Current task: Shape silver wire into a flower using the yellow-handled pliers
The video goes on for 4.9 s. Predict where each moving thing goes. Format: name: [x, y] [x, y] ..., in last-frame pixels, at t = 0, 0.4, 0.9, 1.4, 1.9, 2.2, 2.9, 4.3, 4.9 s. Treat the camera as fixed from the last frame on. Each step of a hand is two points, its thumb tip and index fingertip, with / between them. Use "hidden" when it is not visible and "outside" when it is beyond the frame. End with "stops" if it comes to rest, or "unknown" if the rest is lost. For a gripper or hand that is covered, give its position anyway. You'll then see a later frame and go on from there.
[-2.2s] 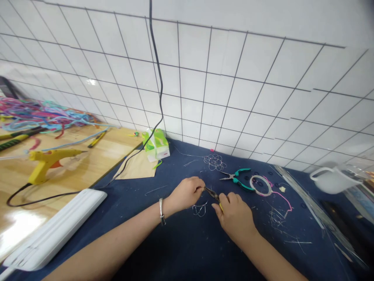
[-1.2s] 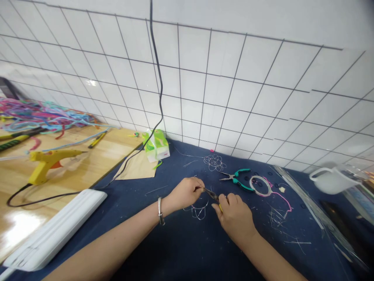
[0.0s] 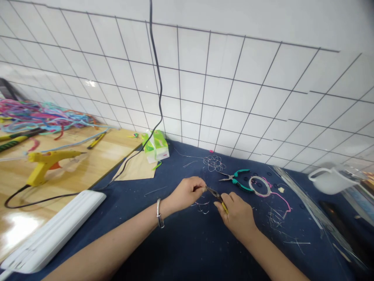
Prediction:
right hand: [219, 203]/[223, 202] [220, 202]/[223, 199] [219, 203]/[222, 199] [219, 203]/[223, 200] [217, 204]/[222, 202] [218, 204]/[222, 202] [218, 203]/[223, 200] [218, 204]/[224, 200] [221, 202]/[221, 193]

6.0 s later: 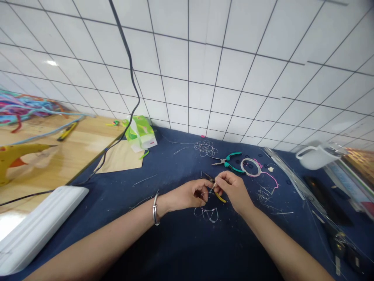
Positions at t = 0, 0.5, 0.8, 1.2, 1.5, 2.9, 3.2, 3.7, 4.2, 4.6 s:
partly shaped silver wire flower: [206, 207] [208, 203] [207, 203] [207, 204] [207, 205] [206, 207] [205, 201] [200, 208] [194, 196] [195, 196]
left hand: [205, 205]/[215, 192] [204, 202]/[213, 190] [204, 202]/[211, 192] [206, 198]/[211, 188] [203, 199]/[214, 191] [211, 197]/[214, 193] [208, 185]/[211, 191] [208, 190]/[210, 193] [200, 181]/[202, 185] [199, 186]/[201, 187]
right hand: [219, 179]/[218, 182] [221, 177]/[220, 179] [220, 177]/[219, 180] [221, 176]/[220, 180] [222, 175]/[222, 179] [223, 175]/[221, 180] [222, 177]/[220, 180] [217, 181]/[215, 184] [218, 181]/[218, 174] [223, 192]/[215, 182]

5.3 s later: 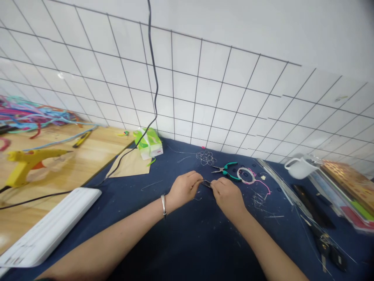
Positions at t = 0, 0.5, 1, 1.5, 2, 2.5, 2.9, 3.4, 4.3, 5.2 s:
partly shaped silver wire flower: [200, 191] [204, 193] [207, 195] [211, 197] [210, 196] [208, 196] [202, 190] [201, 189] [204, 191] [205, 188]
left hand: [200, 181]/[203, 182] [201, 179]/[203, 181] [205, 180]/[205, 183] [208, 185]/[208, 187] [210, 186]/[211, 188] [208, 184]/[207, 189] [200, 176]/[200, 180] [199, 175]/[199, 178] [203, 179]/[201, 182] [202, 178]/[201, 180]

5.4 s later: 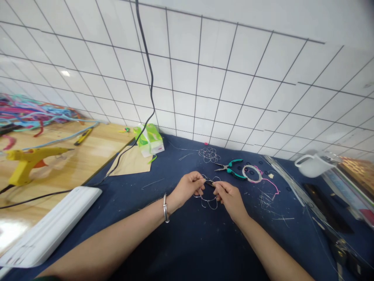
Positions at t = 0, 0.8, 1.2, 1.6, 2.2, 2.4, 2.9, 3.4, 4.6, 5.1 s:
left hand: [205, 180]/[205, 183] [206, 179]/[209, 179] [207, 182]/[209, 183] [207, 184]/[210, 184] [206, 185]/[208, 184] [206, 187]/[209, 186] [206, 188]/[208, 186] [205, 187]/[207, 186] [203, 189]/[207, 189] [205, 191]/[208, 191]
right hand: [219, 185]/[213, 185] [215, 187]/[211, 190] [216, 188]/[212, 192] [216, 190]/[211, 190] [216, 191]/[211, 190] [216, 191]/[212, 189] [216, 193]/[211, 192] [216, 193]/[210, 190] [217, 199]/[211, 189] [214, 196]/[210, 191]

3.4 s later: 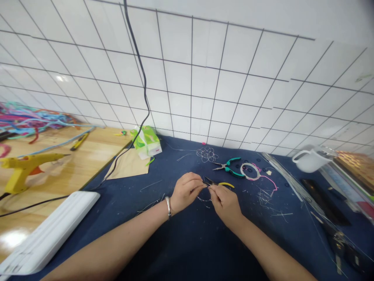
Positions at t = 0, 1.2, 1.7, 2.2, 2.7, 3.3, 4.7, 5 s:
yellow-handled pliers: [218, 186] [218, 186] [218, 186] [216, 187] [218, 186] [217, 179] [220, 196] [220, 196]
right hand: [213, 192]/[208, 189] [214, 197]/[208, 187] [212, 194]/[207, 190] [216, 199]/[215, 185] [223, 195]/[221, 180] [216, 188]/[217, 177] [224, 196]/[220, 206] [223, 197]/[221, 206]

